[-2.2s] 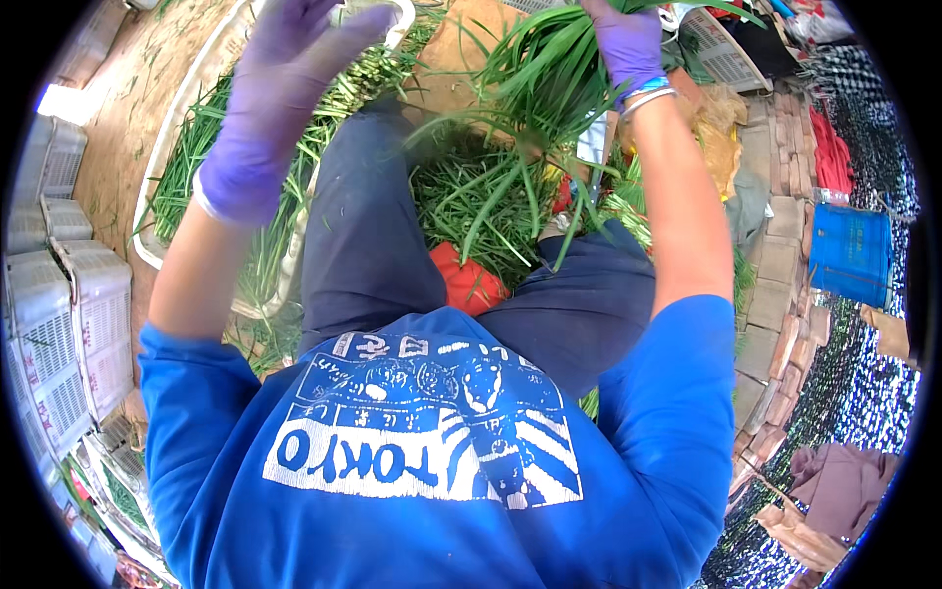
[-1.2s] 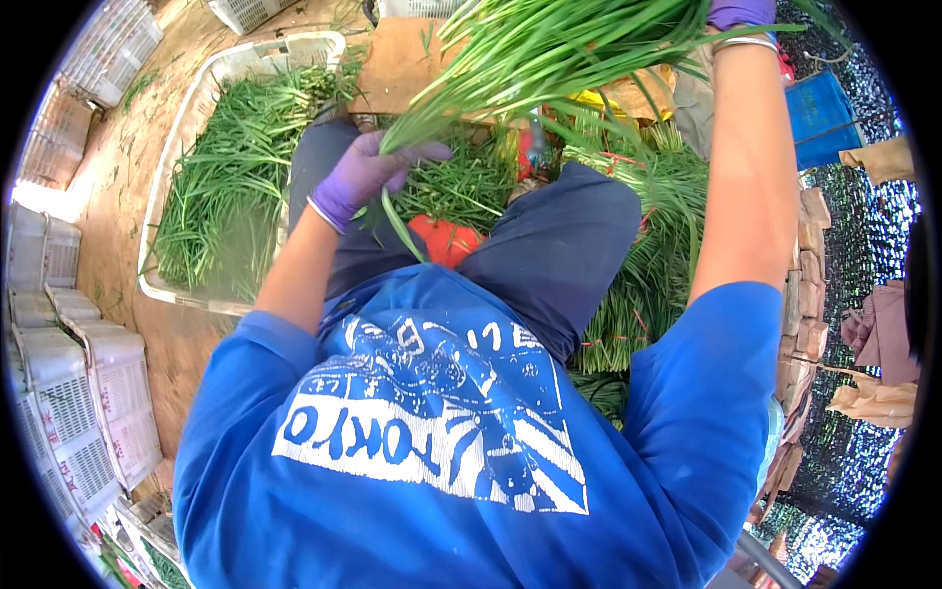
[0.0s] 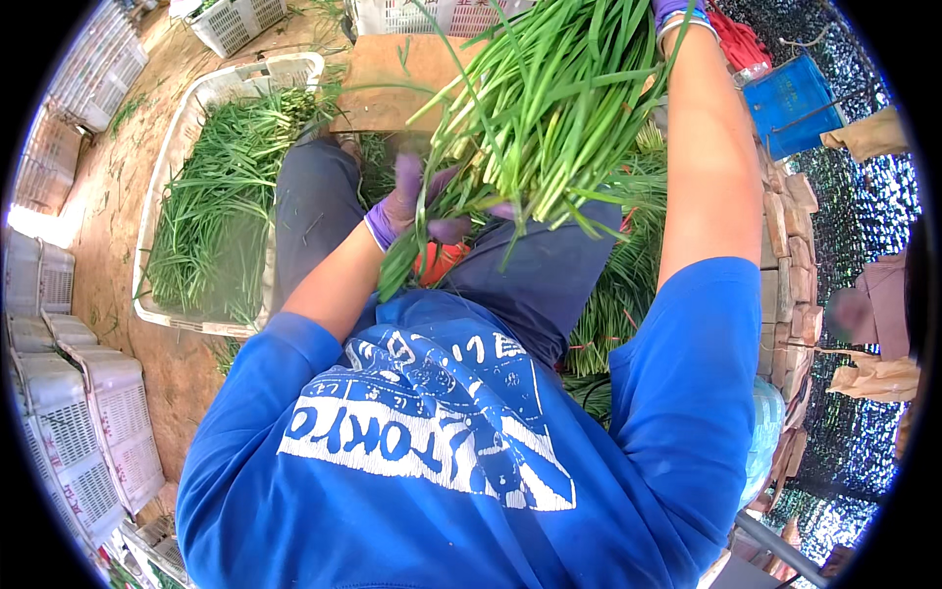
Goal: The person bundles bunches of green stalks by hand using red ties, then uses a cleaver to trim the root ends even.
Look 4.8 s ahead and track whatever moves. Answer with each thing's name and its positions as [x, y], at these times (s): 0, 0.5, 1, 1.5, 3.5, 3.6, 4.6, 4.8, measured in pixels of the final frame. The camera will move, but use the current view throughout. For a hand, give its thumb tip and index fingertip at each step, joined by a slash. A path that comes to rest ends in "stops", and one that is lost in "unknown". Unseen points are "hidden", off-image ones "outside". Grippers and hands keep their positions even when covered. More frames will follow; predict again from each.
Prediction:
large bunch of green stalks: [556, 96] [607, 43] [544, 126] [565, 222] [508, 237] [511, 236] [518, 235] [540, 247]
left hand: [445, 152]/[487, 179] [360, 165]/[379, 143] [431, 120]/[495, 131] [492, 184]/[521, 203] [397, 255]/[413, 221] [386, 241]/[401, 206] [424, 214]/[437, 189] [371, 180]/[386, 155]
right hand: outside outside [680, 147]/[662, 128] [663, 260]/[647, 233] [621, 242]/[600, 224] [622, 242]/[601, 225] [630, 242]/[620, 240] [658, 250]/[647, 256]

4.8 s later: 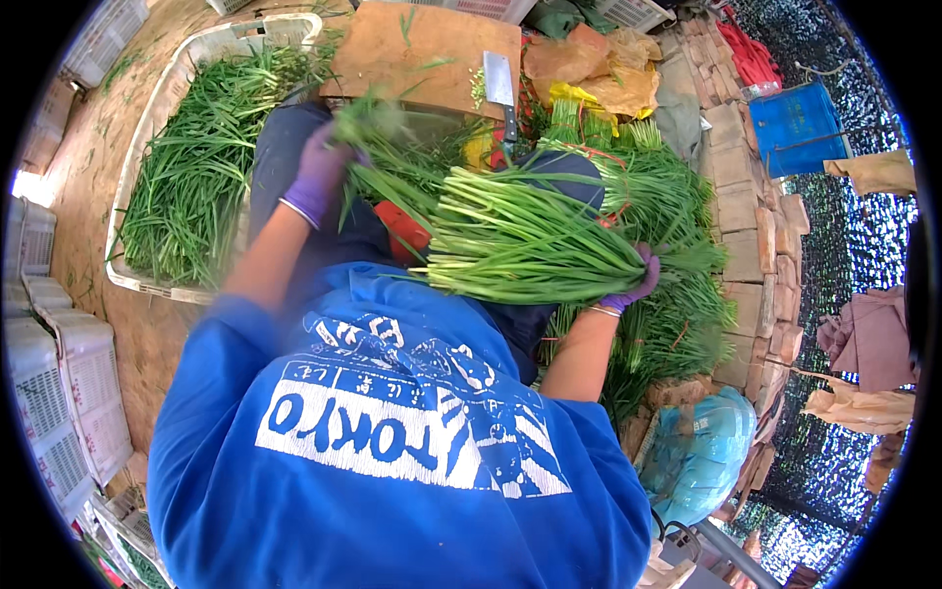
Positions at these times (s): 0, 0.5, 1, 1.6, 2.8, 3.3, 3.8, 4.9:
large bunch of green stalks: [533, 240] [545, 261] [535, 262] [533, 266] [533, 271] [533, 221] [555, 226] [550, 219]
left hand: [361, 153]/[380, 127] [511, 200]/[525, 175] [303, 113]/[345, 87] [349, 153]/[387, 145] [455, 251]/[483, 227] [454, 156]/[489, 177] [476, 263]/[473, 204] [471, 201]/[477, 172]
right hand: [655, 258]/[643, 262] [678, 255]/[693, 225] [670, 280]/[686, 263] [671, 289]/[689, 276] [675, 289]/[690, 271] [655, 258]/[636, 230] [675, 268]/[657, 244] [655, 268]/[640, 241]

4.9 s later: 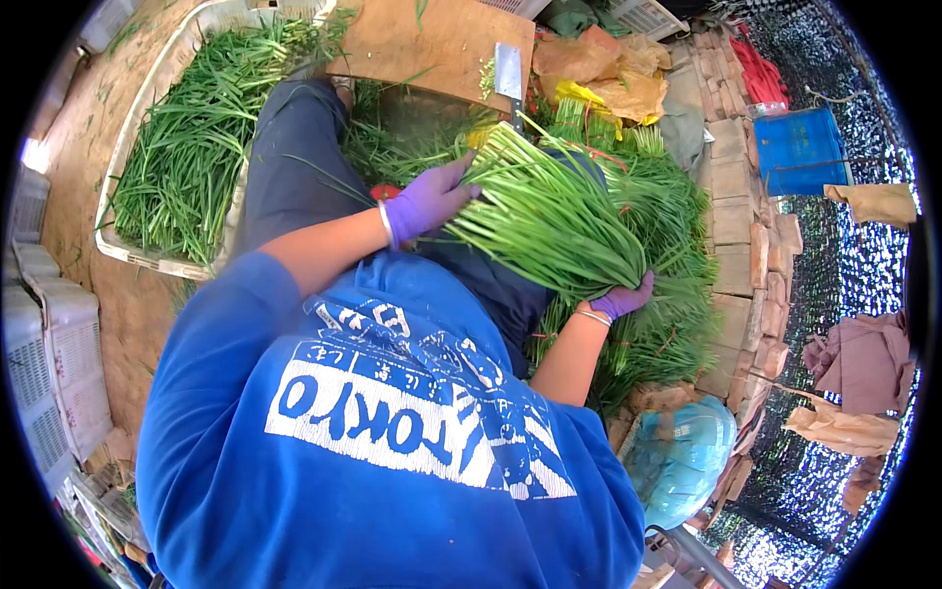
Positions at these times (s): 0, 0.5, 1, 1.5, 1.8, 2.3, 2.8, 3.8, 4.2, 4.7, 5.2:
large bunch of green stalks: [551, 215] [554, 223] [536, 217] [560, 219] [550, 218] [538, 208] [527, 206] [561, 195] [552, 201] [559, 201] [544, 218]
left hand: [474, 190]/[481, 162] [488, 216]/[497, 214] [380, 134]/[394, 141] [510, 215]/[496, 225] [498, 211]/[500, 221] [342, 117]/[353, 122] [470, 181]/[481, 180] [499, 162]/[506, 158] [373, 85]/[381, 79] [500, 179]/[491, 164] [395, 80]/[413, 83]
right hand: [650, 272]/[637, 245] [658, 275]/[642, 248] [646, 265]/[630, 248] [662, 254]/[653, 251] [653, 255]/[642, 242] [630, 257]/[617, 229] [630, 249]/[615, 222] [621, 224]/[602, 205] [618, 229]/[600, 210] [622, 234]/[603, 216] [616, 236]/[598, 219]

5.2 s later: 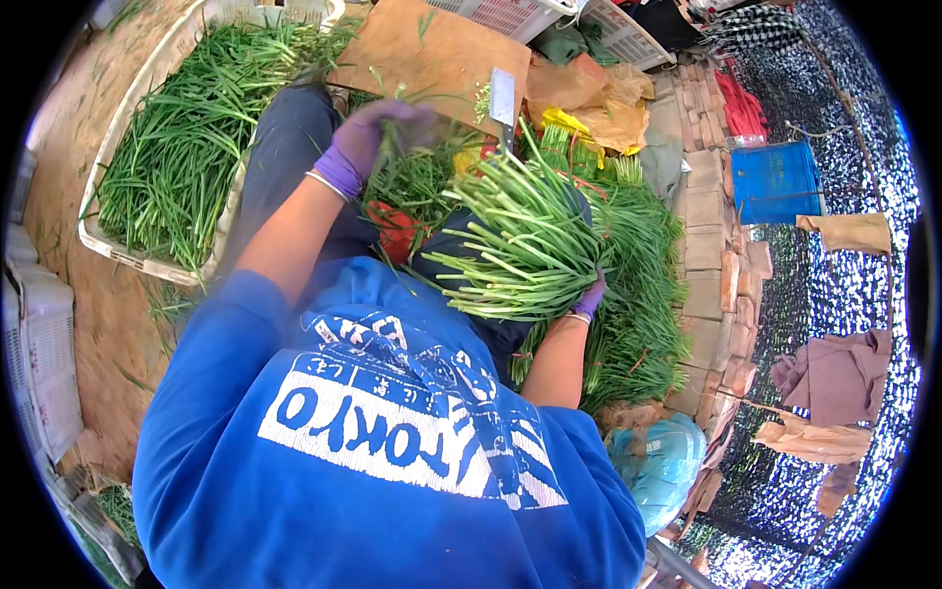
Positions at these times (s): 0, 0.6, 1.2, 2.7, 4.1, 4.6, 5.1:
large bunch of green stalks: [527, 243] [512, 248] [548, 228] [560, 48] [677, 23] [688, 42] [727, 11]
left hand: [407, 102]/[423, 106] [428, 199]/[423, 189] [499, 160]/[498, 153] [511, 96]/[504, 71] [661, 65]/[696, 69] [384, 200]/[398, 190] [599, 8]/[690, 14]
right hand: [596, 262]/[579, 246] [609, 258]/[594, 242] [663, 189]/[662, 176] outside outside [833, 38]/[829, 46] unknown

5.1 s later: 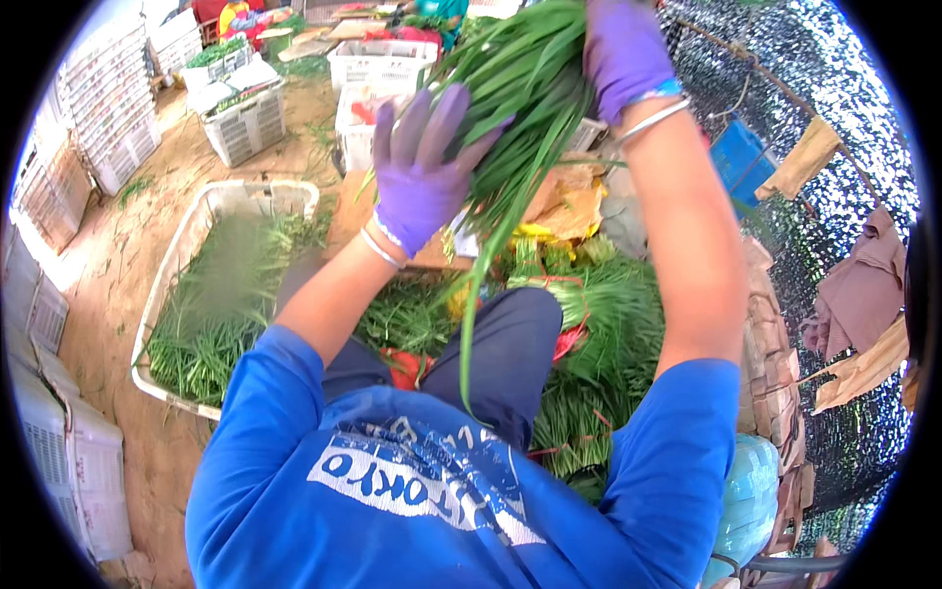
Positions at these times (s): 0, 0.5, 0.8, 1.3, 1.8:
large bunch of green stalks: [523, 96] [533, 133] [526, 129] [486, 110] [497, 124]
left hand: [445, 157]/[494, 123] [417, 303]/[418, 296] [438, 285]/[453, 242] [377, 195]/[386, 167] [376, 197]/[398, 177]
right hand: outside [628, 7]/[616, 16] [600, 9]/[598, 20] [614, 6]/[619, 11] [615, 36]/[611, 42]

